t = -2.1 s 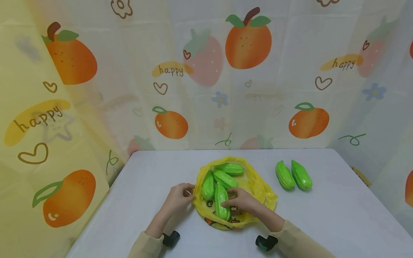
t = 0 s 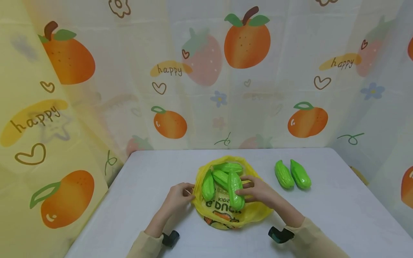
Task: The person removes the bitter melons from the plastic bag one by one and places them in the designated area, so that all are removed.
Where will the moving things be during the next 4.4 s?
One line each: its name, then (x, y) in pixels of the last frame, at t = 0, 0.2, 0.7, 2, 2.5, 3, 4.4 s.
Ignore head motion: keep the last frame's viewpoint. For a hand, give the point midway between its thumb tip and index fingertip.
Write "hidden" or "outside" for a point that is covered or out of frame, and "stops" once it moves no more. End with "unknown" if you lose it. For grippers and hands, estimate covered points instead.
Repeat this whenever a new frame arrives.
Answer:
green bitter melon: (236, 191) (239, 189) (251, 182) (282, 177) (293, 175) (304, 174) (320, 172)
right hand: (233, 185) (238, 182) (249, 177) (280, 173) (292, 171) (302, 170) (319, 169)

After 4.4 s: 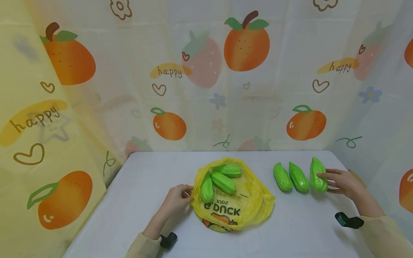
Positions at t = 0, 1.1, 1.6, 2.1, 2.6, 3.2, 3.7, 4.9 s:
right hand: (318, 171) (313, 172) (314, 173) (316, 173) (318, 173) (315, 174) (321, 169) (272, 159)

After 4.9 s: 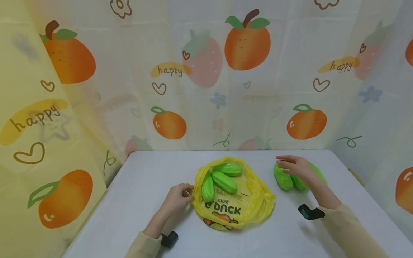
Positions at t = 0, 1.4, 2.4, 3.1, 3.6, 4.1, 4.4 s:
right hand: (272, 159) (232, 170) (224, 180) (223, 185) (225, 188) (226, 189) (228, 189)

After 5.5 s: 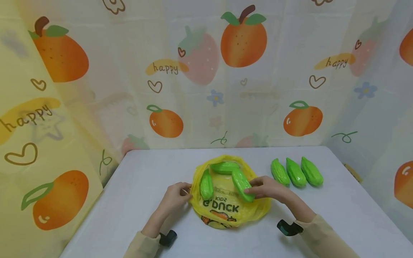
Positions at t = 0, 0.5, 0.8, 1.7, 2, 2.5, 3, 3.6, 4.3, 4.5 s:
green bitter melon: (243, 185) (251, 186) (259, 187) (279, 195) (284, 200) (293, 205) stops
right hand: (242, 188) (251, 189) (259, 190) (279, 197) (284, 202) (292, 206) (294, 208) (292, 206) stops

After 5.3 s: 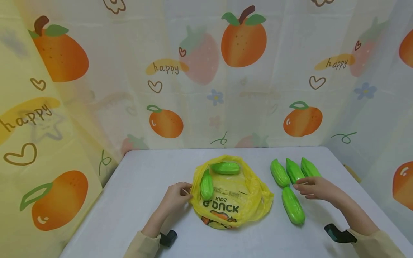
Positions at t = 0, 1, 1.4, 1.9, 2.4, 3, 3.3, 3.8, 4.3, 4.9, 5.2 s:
right hand: (290, 184) (246, 171) (233, 172) (219, 175) (210, 178) (206, 181) (206, 184) (205, 186) stops

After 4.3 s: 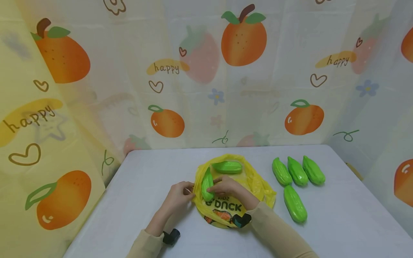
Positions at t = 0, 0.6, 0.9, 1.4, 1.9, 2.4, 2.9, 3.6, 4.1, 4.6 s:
green bitter melon: (207, 185) (208, 184) (208, 184) (210, 182) (215, 180) (219, 180) (225, 180) (238, 179) (248, 177) (257, 177)
right hand: (206, 186) (206, 189) (207, 188) (208, 187) (212, 185) (217, 183) (223, 183) (237, 182) (246, 180) (256, 180)

